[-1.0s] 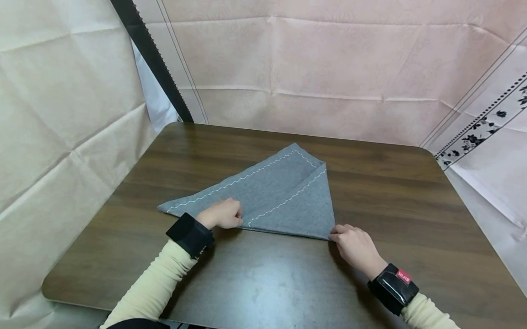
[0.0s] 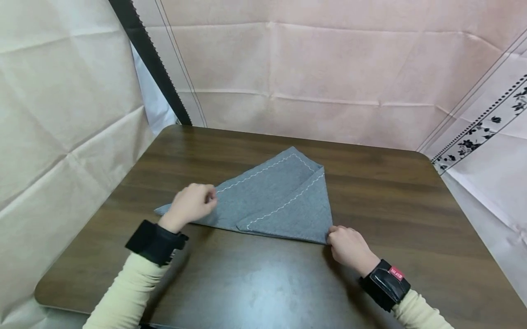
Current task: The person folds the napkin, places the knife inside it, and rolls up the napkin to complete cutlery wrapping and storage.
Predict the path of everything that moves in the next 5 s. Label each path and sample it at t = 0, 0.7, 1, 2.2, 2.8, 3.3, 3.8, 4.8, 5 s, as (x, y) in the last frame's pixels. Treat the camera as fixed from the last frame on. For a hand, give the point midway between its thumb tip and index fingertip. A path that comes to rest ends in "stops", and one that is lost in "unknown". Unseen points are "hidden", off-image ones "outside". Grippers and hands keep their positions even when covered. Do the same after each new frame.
gray cloth napkin with white stitching: (270, 201) (270, 199) (271, 199) (285, 204) (293, 208) (292, 210) (292, 206) (290, 203) (290, 202)
left hand: (212, 201) (168, 211) (175, 201) (251, 169) (292, 182) (297, 187) (284, 199) (246, 231) (246, 235)
right hand: (330, 244) (330, 244) (329, 244) (331, 249) (306, 201) (294, 196) (302, 195) (325, 233) (324, 237)

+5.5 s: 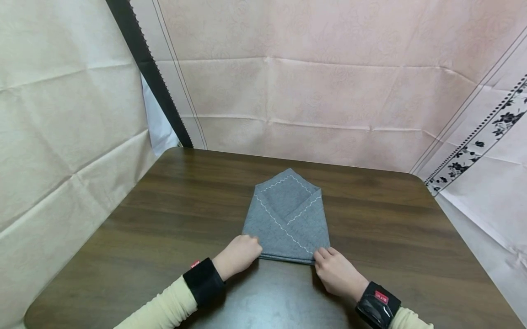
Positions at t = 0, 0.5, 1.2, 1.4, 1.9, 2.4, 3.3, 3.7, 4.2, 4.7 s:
left hand: (252, 253) (259, 254) (257, 246) (255, 246) (253, 247) (250, 236) (264, 235) (264, 245) (268, 242) (264, 243)
right hand: (319, 266) (310, 259) (312, 254) (313, 255) (316, 255) (315, 245) (314, 236) (317, 241) (319, 250) (322, 250)

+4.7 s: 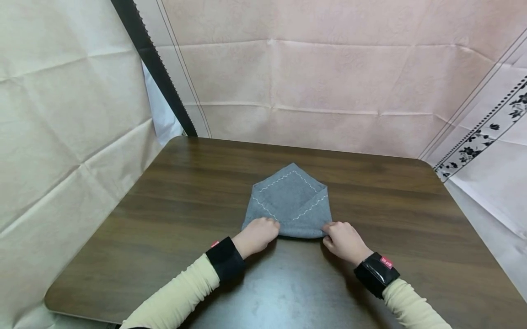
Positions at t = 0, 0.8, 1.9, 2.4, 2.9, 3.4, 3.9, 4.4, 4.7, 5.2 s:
left hand: (270, 232) (262, 221) (250, 216) (247, 223) (249, 224) (250, 214) (250, 209) (248, 211) (264, 206) (289, 225)
right hand: (327, 239) (326, 228) (326, 222) (328, 229) (329, 230) (333, 225) (332, 218) (331, 215) (330, 212) (317, 213)

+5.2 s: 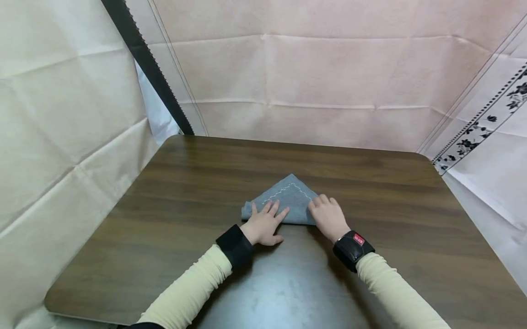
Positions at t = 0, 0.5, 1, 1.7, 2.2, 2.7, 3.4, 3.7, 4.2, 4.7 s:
gray cloth napkin with white stitching: (291, 205) (291, 204) (289, 212) (288, 216) (289, 213) (290, 210) (289, 227) (286, 225) (288, 217) hidden
left hand: (285, 222) (280, 217) (276, 220) (262, 216) (260, 207) (269, 212) (266, 224) (263, 218) (266, 208) unknown
right hand: (314, 209) (307, 219) (308, 225) (315, 218) (319, 211) (311, 211) (308, 230) (311, 220) (310, 209) unknown

